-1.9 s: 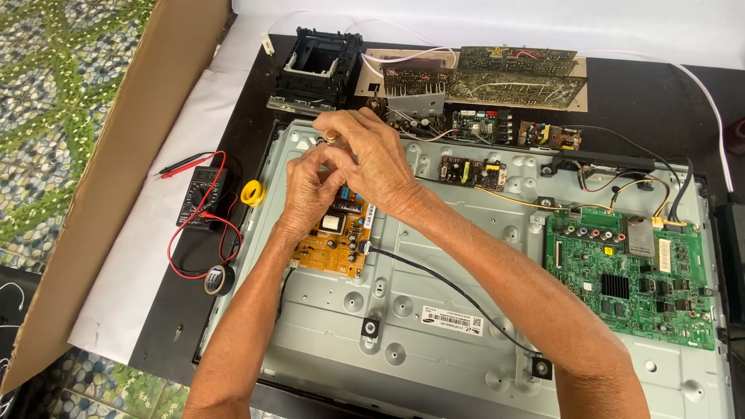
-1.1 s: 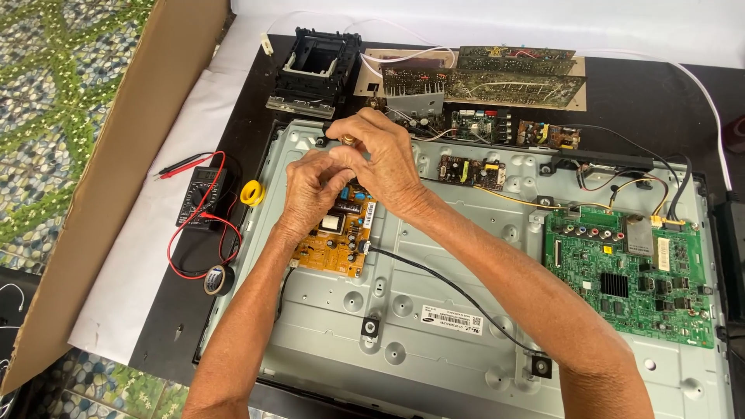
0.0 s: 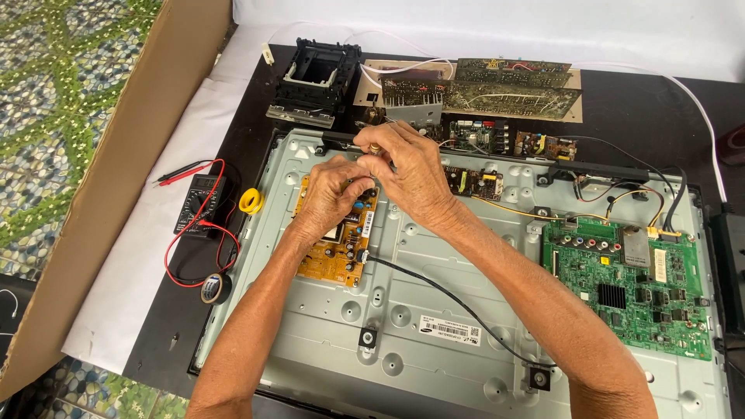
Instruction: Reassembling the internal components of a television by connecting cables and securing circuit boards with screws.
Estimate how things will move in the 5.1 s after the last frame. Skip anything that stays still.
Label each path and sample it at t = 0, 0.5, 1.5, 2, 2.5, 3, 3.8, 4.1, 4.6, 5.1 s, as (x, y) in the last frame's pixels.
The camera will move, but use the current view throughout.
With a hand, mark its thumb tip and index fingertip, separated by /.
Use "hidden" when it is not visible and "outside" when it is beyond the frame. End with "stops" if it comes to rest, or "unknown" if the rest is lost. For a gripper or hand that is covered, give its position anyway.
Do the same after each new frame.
small screwdriver with brass-colored cap: (374, 154) (371, 153) (359, 171) (360, 166) (371, 165) (363, 165) (350, 166) (342, 173) (374, 147) (403, 137)
left hand: (372, 181)/(375, 178) (373, 180)/(375, 177) (377, 182)/(374, 178) (375, 182)/(368, 181) (377, 181)/(378, 173) (364, 183)/(364, 187) (376, 184)/(370, 186) (364, 187)/(362, 194) (383, 175)/(386, 174) (384, 182)/(391, 179)
right hand: (359, 155)/(355, 139) (356, 154)/(354, 139) (361, 167)/(352, 152) (353, 166)/(347, 150) (368, 160)/(355, 148) (352, 169)/(329, 159) (351, 163)/(331, 151) (338, 176)/(326, 159) (363, 146)/(362, 142) (397, 127)/(396, 123)

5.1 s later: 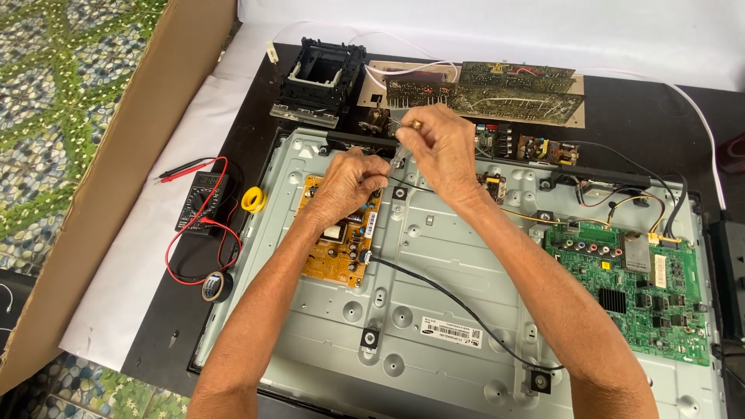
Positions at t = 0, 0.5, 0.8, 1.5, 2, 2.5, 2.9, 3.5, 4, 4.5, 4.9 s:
small screwdriver with brass-colored cap: (409, 137) (362, 158) (368, 158) (374, 163) (375, 159) (377, 161) (374, 163) (370, 165) (355, 169) (354, 164) (362, 158)
left hand: (389, 182)/(395, 179) (376, 185)/(375, 185) (377, 184)/(377, 185) (377, 188)/(374, 189) (378, 186)/(374, 188) (381, 187)/(374, 190) (376, 184)/(368, 187) (382, 190)/(380, 190) (378, 183)/(378, 188) (380, 183)/(378, 185) (383, 180)/(377, 180)
right hand: (403, 127)/(402, 124) (353, 156)/(351, 144) (357, 159)/(356, 146) (364, 160)/(364, 149) (367, 157)/(367, 147) (369, 161)/(369, 147) (362, 161)/(366, 148) (360, 172)/(360, 154) (350, 171)/(340, 152) (353, 168)/(351, 154) (349, 158)/(345, 148)

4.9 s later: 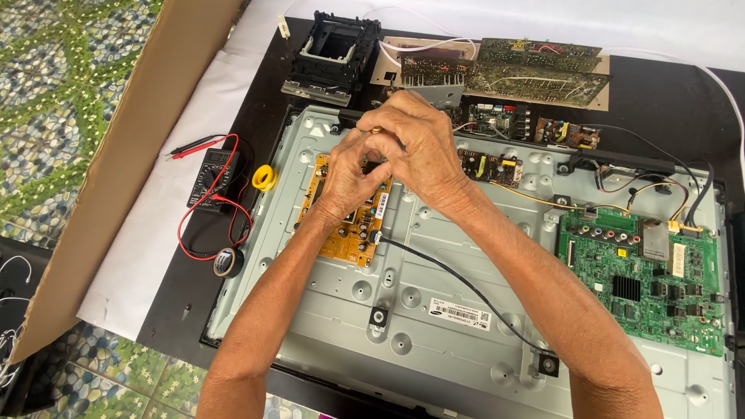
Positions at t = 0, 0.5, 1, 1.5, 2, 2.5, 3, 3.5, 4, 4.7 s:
left hand: (396, 159)/(389, 160) (399, 154)/(386, 155) (398, 152)/(390, 150) (399, 155)/(393, 143) (399, 155)/(383, 153) (397, 147)/(379, 146) (402, 156)/(395, 130) (393, 155)/(396, 146) (397, 157)/(395, 158) (397, 162)/(390, 156)
right hand: (362, 135)/(358, 125) (370, 129)/(380, 113) (370, 132)/(378, 107) (369, 142)/(362, 131) (370, 138)/(383, 132) (377, 130)/(383, 124) (387, 134)/(375, 113) (398, 130)/(374, 119) (379, 142)/(377, 124) (387, 138)/(382, 124)

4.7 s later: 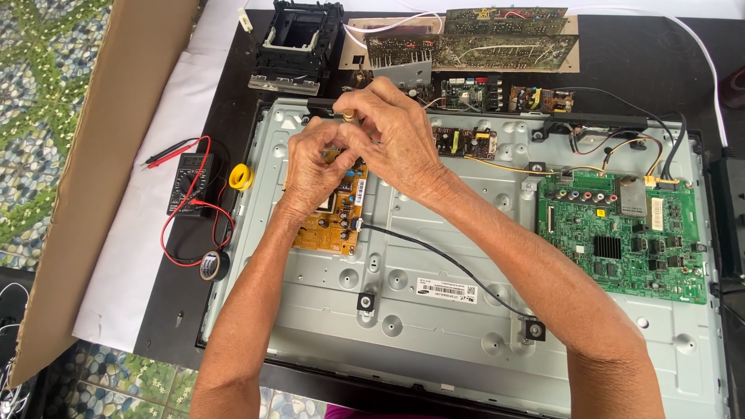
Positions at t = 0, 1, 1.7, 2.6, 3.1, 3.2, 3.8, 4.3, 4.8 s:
small screwdriver with brass-colored cap: (347, 122) (361, 142) (370, 144) (381, 149) (383, 144) (382, 144) (372, 147) (377, 124) (369, 133)
left hand: (362, 148)/(356, 143) (344, 155)/(350, 159) (347, 155)/(356, 159) (347, 158)/(357, 165) (343, 160)/(358, 163) (344, 159)/(358, 162) (348, 158)/(358, 162) (347, 159)/(357, 163) (351, 160)/(361, 159)
right hand: (345, 124)/(339, 110) (358, 126)/(357, 113) (376, 135)/(369, 126) (395, 145)/(383, 136) (395, 141)/(385, 135) (397, 144)/(386, 136) (378, 134)/(378, 135) (368, 130)/(370, 115) (365, 139)/(362, 124)

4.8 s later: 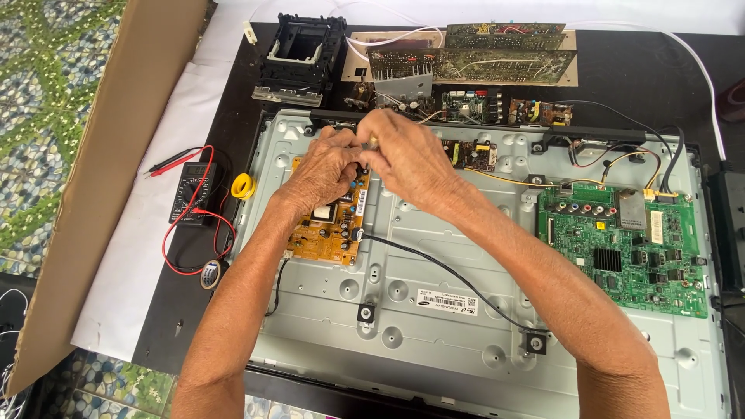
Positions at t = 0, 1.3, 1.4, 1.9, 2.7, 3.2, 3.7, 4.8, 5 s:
small screwdriver with brass-colored cap: (371, 147) (354, 144) (353, 145) (358, 142) (355, 140) (353, 135) (349, 146) (355, 140) (361, 141)
left hand: (353, 172)/(364, 170) (351, 172)/(354, 176) (353, 173)/(354, 177) (355, 168)/(351, 176) (363, 167)/(370, 165) (370, 162)/(363, 156) (363, 158)/(360, 157) (357, 166)/(369, 149) (341, 171)/(357, 164)
right hand: (368, 152)/(365, 137) (357, 152)/(360, 141) (354, 152)/(358, 142) (358, 150)/(360, 137) (355, 147)/(357, 137) (351, 143)/(349, 120) (353, 141)/(328, 125) (347, 140)/(343, 130) (363, 139)/(344, 126)

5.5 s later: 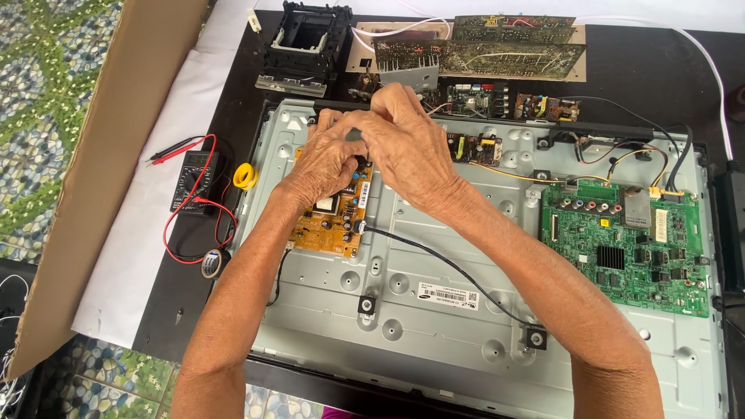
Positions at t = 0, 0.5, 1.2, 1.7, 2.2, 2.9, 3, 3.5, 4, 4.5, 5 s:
small screwdriver with brass-colored cap: hidden hidden (368, 145) (382, 150) (401, 148) (265, 212) (252, 213) (228, 219) (220, 216) (216, 217) (222, 210)
left hand: (350, 164)/(364, 163) (350, 164)/(370, 159) (345, 166)/(363, 164) (343, 167)/(365, 168) (342, 160)/(367, 156) (249, 238)/(260, 224) (253, 244)/(261, 231) (257, 239)/(258, 238) (251, 235)/(255, 234) stops
right hand: (370, 127)/(348, 119) (371, 139)/(362, 130) (372, 138)/(372, 131) (393, 151)/(382, 135) (411, 143)/(399, 123) (261, 211)/(253, 192) (244, 210)/(235, 194) (222, 226)/(213, 209) (218, 219)/(209, 206) (216, 223)/(206, 211) (216, 220)/(207, 201)

